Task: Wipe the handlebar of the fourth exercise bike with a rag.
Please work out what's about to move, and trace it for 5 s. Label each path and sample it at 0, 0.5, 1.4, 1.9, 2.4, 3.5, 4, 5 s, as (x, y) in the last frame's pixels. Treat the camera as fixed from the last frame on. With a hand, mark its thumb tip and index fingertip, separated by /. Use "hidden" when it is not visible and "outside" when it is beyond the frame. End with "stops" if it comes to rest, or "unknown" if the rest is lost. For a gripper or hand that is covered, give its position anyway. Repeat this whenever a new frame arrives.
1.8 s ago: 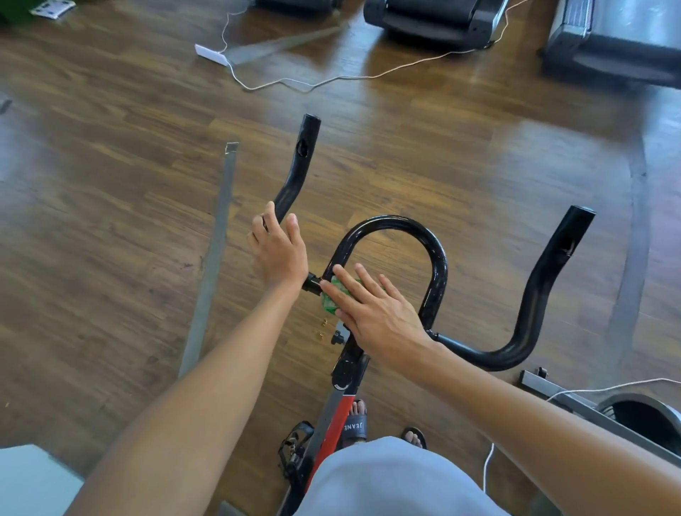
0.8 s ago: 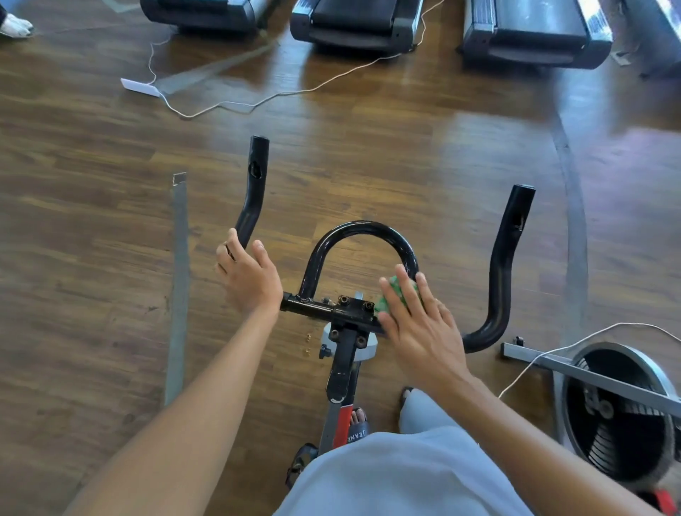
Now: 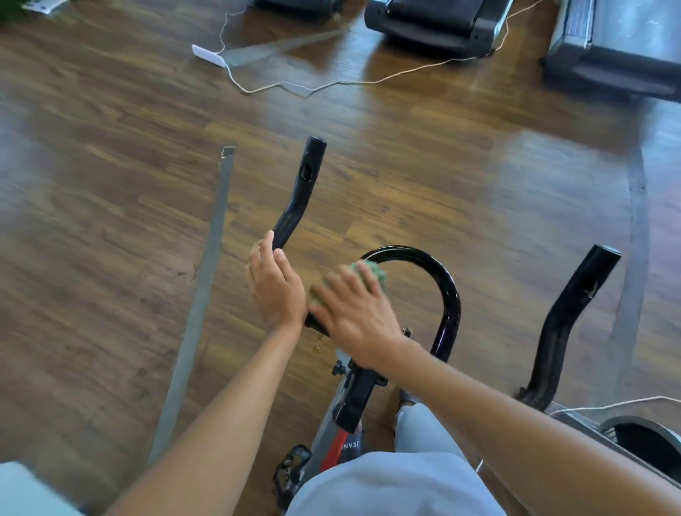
green checkered rag: (368, 276) (368, 239) (447, 340) (440, 333) (444, 290) (437, 293) (474, 331) (399, 328)
right hand: (317, 304)/(325, 294) (313, 275)/(345, 286) (462, 294)/(456, 305) (470, 280)/(417, 310) (449, 236)/(422, 280) (437, 267)/(420, 281) (465, 309)/(460, 312) (392, 333)/(384, 319)

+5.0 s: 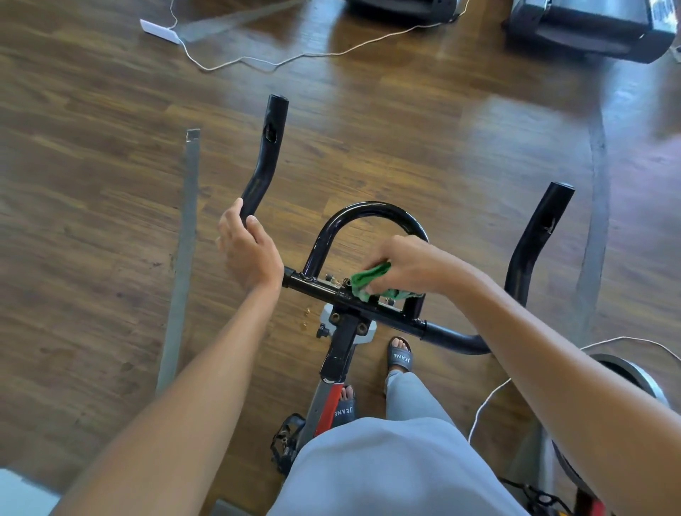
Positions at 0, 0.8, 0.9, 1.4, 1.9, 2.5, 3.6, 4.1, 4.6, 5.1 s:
green checkered rag: (375, 280) (364, 264) (349, 260) (360, 257) (302, 261) (316, 302) (277, 110) (271, 125) (245, 129) (267, 140)
left hand: (246, 219)/(240, 201) (246, 220)/(238, 203) (246, 221)/(237, 203) (247, 219)/(239, 202) (273, 218)/(306, 224) (270, 276)/(300, 290) (253, 76)/(273, 133) (292, 124)/(259, 121) (286, 80)/(268, 87) (287, 137)/(251, 136)
right hand: (368, 284)/(360, 273) (357, 271)/(355, 262) (344, 267)/(338, 259) (350, 248)/(350, 241) (288, 241)/(278, 246) (308, 195)/(338, 218) (308, 187)/(337, 218) stops

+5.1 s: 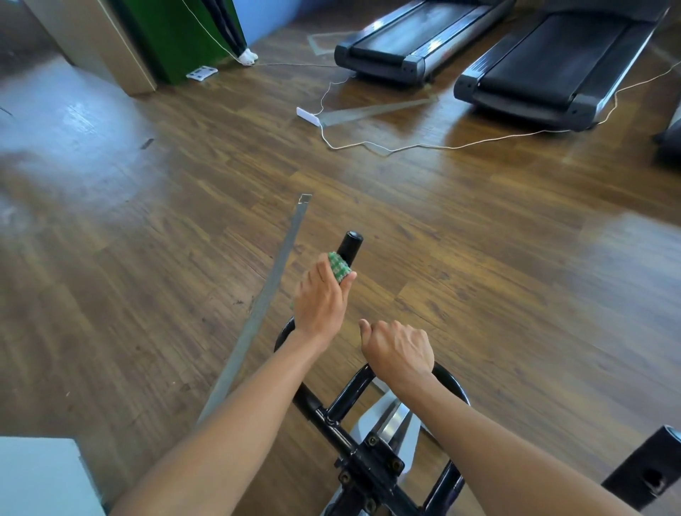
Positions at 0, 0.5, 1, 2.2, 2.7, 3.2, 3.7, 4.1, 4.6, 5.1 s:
green checkered rag: (337, 266) (296, 318) (275, 361) (332, 285) (356, 251) (306, 334) (302, 384) (307, 396) (325, 380) (278, 342)
left hand: (354, 270)/(326, 257) (310, 323)/(278, 317) (282, 356)/(270, 376) (347, 242)/(351, 283) (379, 227)/(362, 259) (322, 303)/(320, 325) (289, 352)/(299, 362) (289, 364)/(308, 376) (341, 389)/(335, 373) (328, 385)/(312, 381)
right hand: (365, 316)/(381, 354) (375, 320)/(384, 353) (373, 321)/(382, 353) (371, 316)/(384, 352) (373, 312)/(384, 344) (377, 313)/(387, 348) stops

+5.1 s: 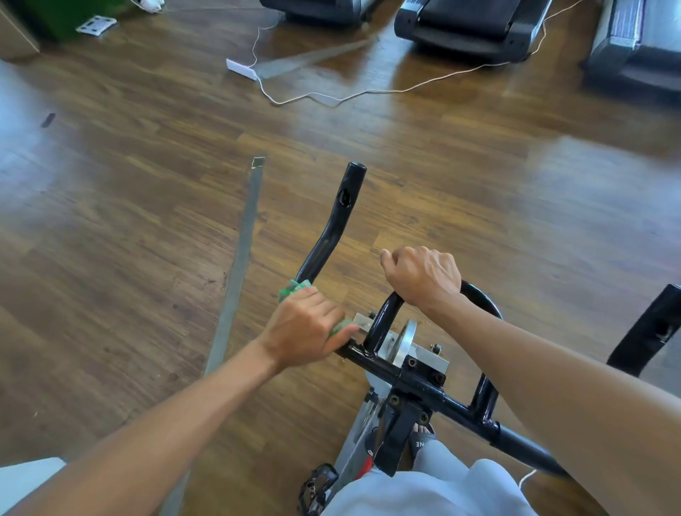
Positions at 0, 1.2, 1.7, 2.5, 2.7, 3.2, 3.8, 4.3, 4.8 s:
green checkered rag: (297, 290) (341, 259) (374, 231) (349, 212) (320, 263) (311, 310) (356, 212) (303, 291) (314, 330)
left hand: (359, 321)/(338, 322) (341, 227)/(367, 230) (339, 174)/(346, 183) (338, 182)/(345, 176) (337, 183)/(346, 177) (337, 183)/(342, 176) (351, 178)/(343, 168) stops
right hand: (391, 248)/(407, 281) (368, 211)/(350, 227) (383, 200)/(362, 205) (327, 189)/(352, 202) (284, 247)/(331, 266) (280, 325)/(319, 314) (362, 174)/(333, 183) (302, 265)/(287, 273) (306, 318)/(299, 336)

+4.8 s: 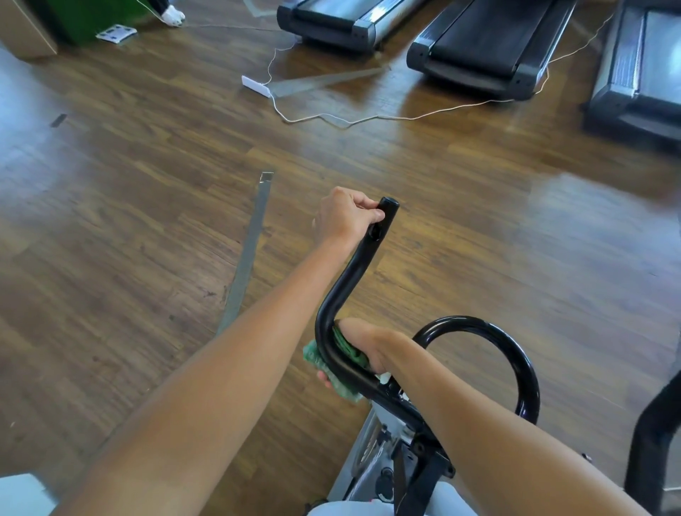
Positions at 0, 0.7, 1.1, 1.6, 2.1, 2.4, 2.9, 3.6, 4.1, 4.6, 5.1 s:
green checkered rag: (336, 365) (380, 259) (342, 202) (359, 228) (345, 258) (321, 363) (323, 359) (417, 330) (491, 339) (534, 396) (529, 400)
left hand: (385, 211)/(378, 206) (364, 203)/(379, 226) (350, 196)/(356, 196) (372, 212)/(383, 246) (360, 245)/(354, 251) (324, 345)/(334, 348) (331, 349)/(326, 359) (434, 327)/(409, 352) (537, 322)/(487, 327) (560, 490)/(531, 448) (546, 465)/(537, 426)
right hand: (327, 351)/(321, 371) (369, 250)/(365, 238) (390, 199)/(383, 188) (388, 210)/(388, 199) (389, 209)/(391, 197) (392, 208)/(390, 199) (394, 214)/(392, 197) (501, 338)/(493, 335) outside/(676, 325) outside outside/(675, 332)

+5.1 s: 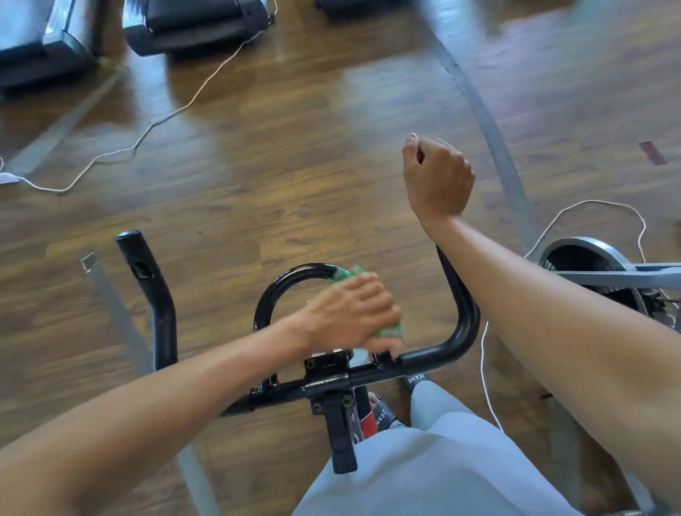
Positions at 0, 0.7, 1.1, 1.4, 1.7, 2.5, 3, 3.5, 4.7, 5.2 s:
green checkered rag: (367, 298) (261, 322) (292, 382) (281, 381) (337, 373) (403, 360) (438, 335) (458, 277) (422, 195) (456, 315)
left hand: (401, 336)/(387, 309) (280, 322)/(241, 321) (330, 376)/(314, 353) (315, 379)/(294, 363) (387, 370)/(355, 339) (447, 368)/(414, 336) (490, 322)/(439, 311) (488, 266)/(436, 277) (422, 154)/(449, 178) (467, 300)/(484, 324)
right hand: (416, 135)/(414, 169) (415, 139)/(416, 173) (415, 138)/(417, 172) (415, 139)/(421, 173) (416, 141)/(420, 175) (414, 141)/(419, 176) (410, 140)/(403, 169) (447, 158)/(427, 180) (434, 163)/(434, 164) (438, 159)/(439, 160)

